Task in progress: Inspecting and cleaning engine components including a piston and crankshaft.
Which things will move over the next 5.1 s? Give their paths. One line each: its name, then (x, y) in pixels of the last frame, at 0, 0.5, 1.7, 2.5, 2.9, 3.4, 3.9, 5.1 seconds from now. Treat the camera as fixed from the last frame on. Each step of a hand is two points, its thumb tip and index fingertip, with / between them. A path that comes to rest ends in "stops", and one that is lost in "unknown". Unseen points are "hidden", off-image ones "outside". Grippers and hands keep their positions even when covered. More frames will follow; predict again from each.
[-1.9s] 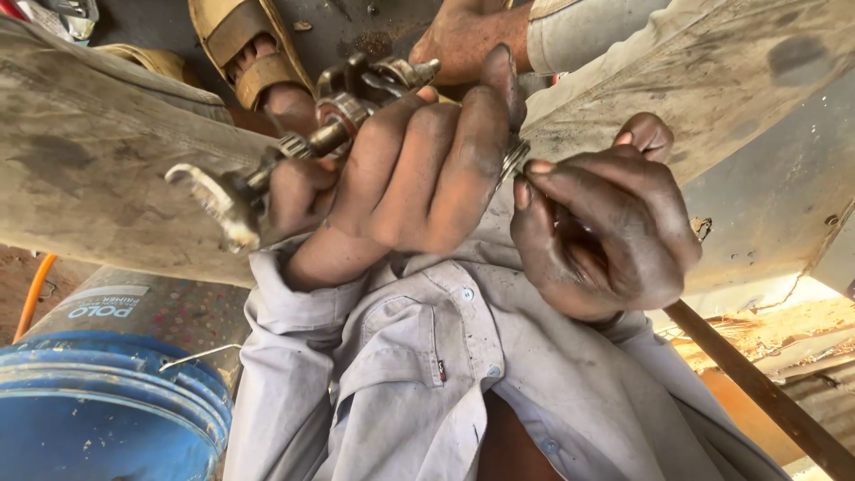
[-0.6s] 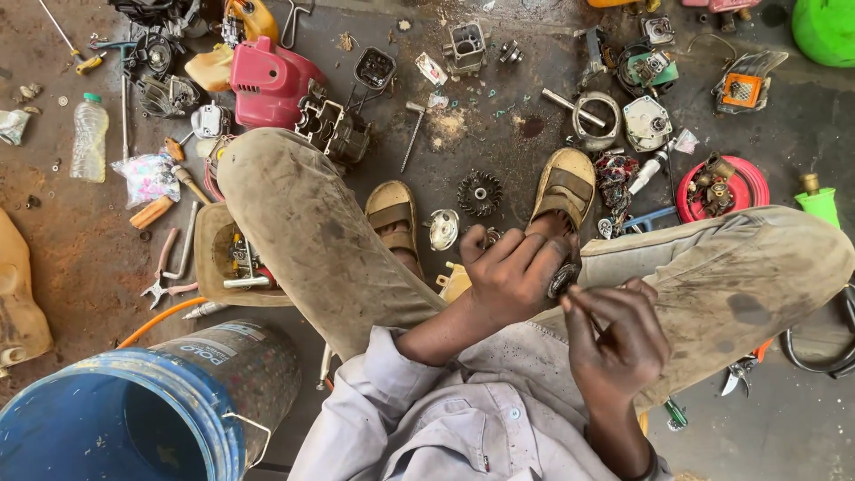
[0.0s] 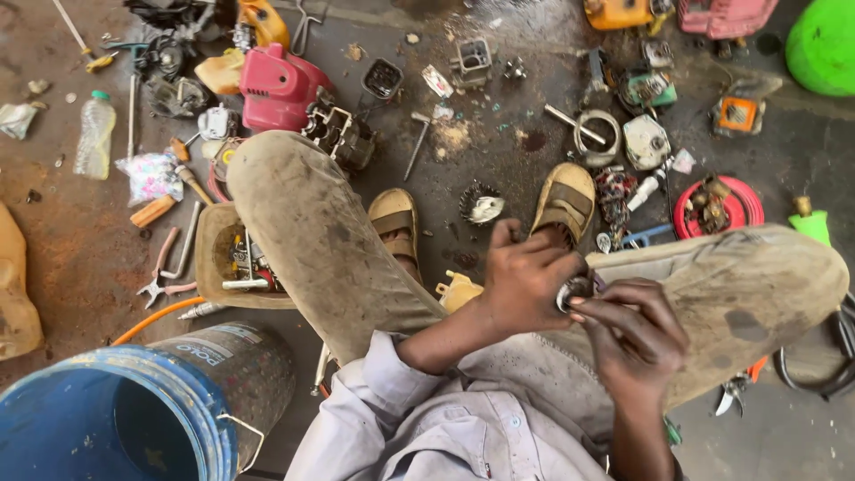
piston and crankshaft assembly: (554, 274) (562, 291) (549, 258) (578, 276) (574, 298) (550, 285) (554, 267) (533, 272)
small purple-handled scraper: (597, 285) (590, 303) (604, 254) (574, 312) (588, 299) (575, 307) (562, 314) (588, 295)
left hand: (587, 306)/(574, 259) (585, 319)/(584, 285) (599, 267)/(576, 234) (593, 281)/(603, 224) (574, 272)/(588, 247) (589, 313)/(565, 249) (575, 330)/(598, 251) (552, 281)/(549, 260)
right hand: (577, 310)/(585, 301) (583, 305)/(589, 294) (620, 237)/(621, 236) (593, 258)/(594, 241) (591, 268)/(583, 256) (590, 277)/(580, 245) (572, 286)/(571, 253) (606, 301)/(607, 292)

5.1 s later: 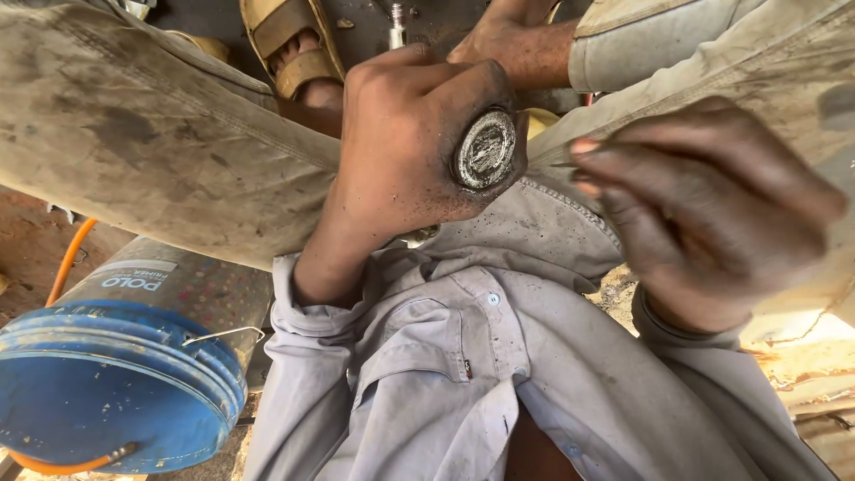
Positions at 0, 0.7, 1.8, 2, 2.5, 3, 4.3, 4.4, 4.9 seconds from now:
piston and crankshaft assembly: (468, 144) (448, 133) (450, 134) (456, 138) (461, 152) (468, 148) (476, 143) stops
small purple-handled scraper: (572, 166) (569, 219) (562, 179) (533, 167) (519, 171) (493, 199) (513, 205) (533, 185) (497, 225)
left hand: (507, 146)/(490, 116) (492, 59)/(486, 71) (477, 59)/(475, 70) (474, 62)/(473, 83) (526, 95)/(488, 99) (522, 77)/(488, 86) (492, 48)/(491, 74) (485, 56)/(493, 75) (501, 49)/(496, 74)
right hand: (607, 167)/(608, 154) (529, 178)/(537, 164) (525, 169)/(536, 164) (516, 179)/(528, 176) (516, 166)/(536, 160) (508, 185)/(511, 192) (519, 209)/(534, 214) (533, 168)/(552, 164) (498, 211)/(515, 217)

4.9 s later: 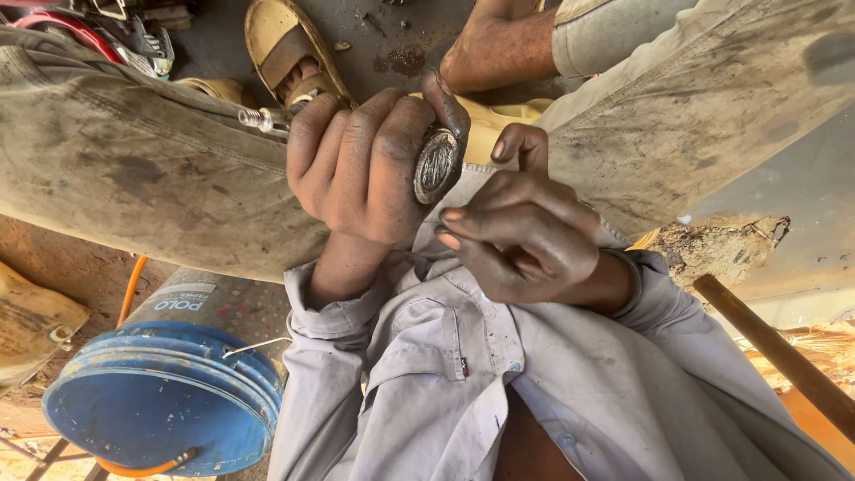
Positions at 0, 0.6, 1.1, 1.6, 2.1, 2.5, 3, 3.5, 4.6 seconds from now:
piston and crankshaft assembly: (414, 160) (424, 169) (420, 157) (455, 152) (437, 170) (424, 168) (432, 164) (426, 163) (436, 176)
small purple-handled scraper: (454, 230) (480, 163) (511, 195) (542, 210) (524, 185) (508, 221) (504, 216) (493, 181) (534, 124)
left hand: (419, 72)/(417, 96) (486, 115)/(432, 115) (486, 127)/(430, 108) (525, 136)/(475, 113) (470, 155)/(443, 139) (463, 147)/(438, 144) (491, 152)/(437, 139) (471, 124)/(434, 115) (501, 163)/(454, 132)
right hand: (455, 216)/(469, 221) (467, 163)/(490, 151) (463, 160)/(479, 157) (483, 168)/(498, 157) (480, 152)/(488, 134) (446, 182)/(459, 171) (452, 197)/(453, 187) (443, 156)/(461, 145) (445, 194)/(444, 178)

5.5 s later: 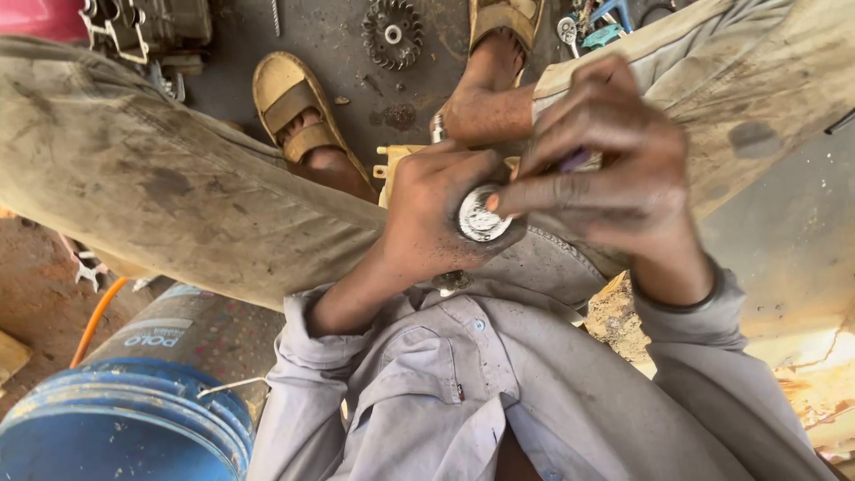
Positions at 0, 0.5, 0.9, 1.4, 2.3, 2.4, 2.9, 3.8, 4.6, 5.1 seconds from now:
piston and crankshaft assembly: (478, 212) (472, 202) (478, 203) (476, 203) (480, 203) (479, 201) (477, 198) (472, 193) (465, 185) (465, 170)
small purple-handled scraper: (572, 160) (585, 163) (541, 197) (528, 214) (521, 227) (520, 221) (500, 238) (498, 191) (494, 179) (488, 161)
left hand: (523, 222)/(503, 182) (527, 213)/(499, 177) (536, 207)/(502, 166) (539, 199)/(498, 168) (537, 181)/(494, 166) (532, 163)/(495, 165) (520, 164)/(490, 166) (524, 178)/(479, 155) (507, 182)/(469, 151) (507, 174)/(469, 143)
right hand: (509, 222)/(513, 202) (504, 191)/(511, 189) (510, 195)/(522, 189) (505, 207)/(511, 198) (523, 208)/(521, 201) (523, 212)/(520, 206) (497, 236)/(500, 226) (494, 187)/(500, 174) (508, 161)/(497, 162) (512, 159)/(487, 155)

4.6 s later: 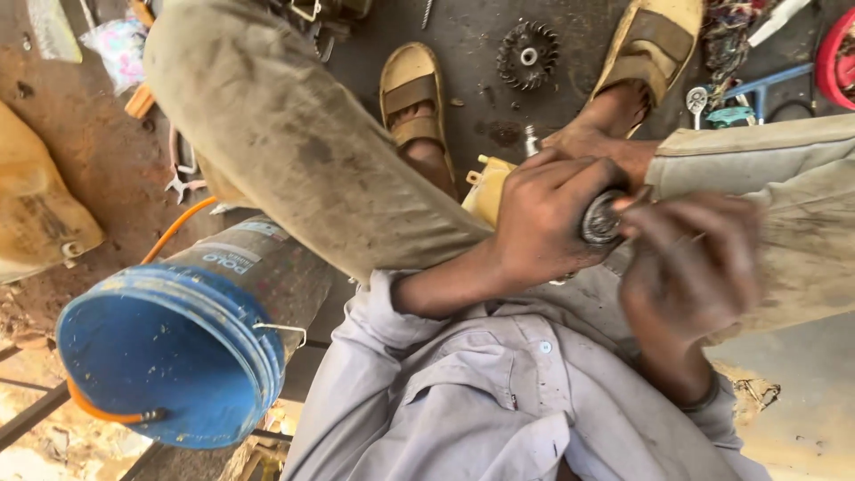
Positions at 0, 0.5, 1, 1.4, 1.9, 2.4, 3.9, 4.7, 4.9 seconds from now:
piston and crankshaft assembly: (598, 216) (601, 203) (588, 211) (570, 237) (577, 241) (581, 224) (582, 212) (572, 217) (577, 210)
small purple-handled scraper: (631, 220) (631, 202) (638, 202) hidden hidden hidden (650, 238) hidden hidden
left hand: (641, 227)/(618, 187) (640, 220)/(616, 180) (624, 217)/(596, 180) (587, 241)/(589, 216) (596, 250)/(601, 223) (600, 245)/(617, 186) (595, 220)/(596, 185) (589, 217)/(588, 189) (595, 218)/(580, 194)
right hand: (649, 208)/(644, 207) (653, 208)/(637, 197) (646, 223)/(641, 196) (618, 257)/(623, 243) (618, 268)/(625, 260) (649, 250)/(641, 216) (627, 236)/(623, 216) (611, 251)/(606, 205) (612, 266)/(607, 228)

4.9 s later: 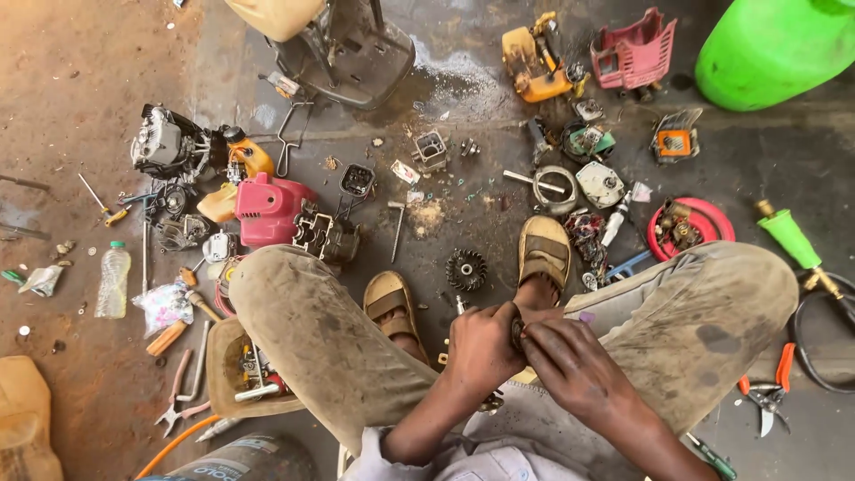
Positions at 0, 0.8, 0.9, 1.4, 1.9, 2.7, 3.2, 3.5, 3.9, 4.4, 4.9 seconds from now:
small purple-handled scraper: hidden hidden hidden (550, 338) (558, 348) (560, 337) (548, 343) (548, 348) (543, 345) (539, 350) (537, 353)
right hand: (546, 370)/(530, 339) (549, 357)/(527, 331) (543, 353)/(524, 332) (537, 334)/(534, 323) (536, 338)/(537, 326) (551, 339)/(547, 323) (526, 345)/(527, 333) (527, 349)/(531, 336) (523, 347)/(526, 335) (524, 350)/(529, 336) (522, 352)/(522, 335)

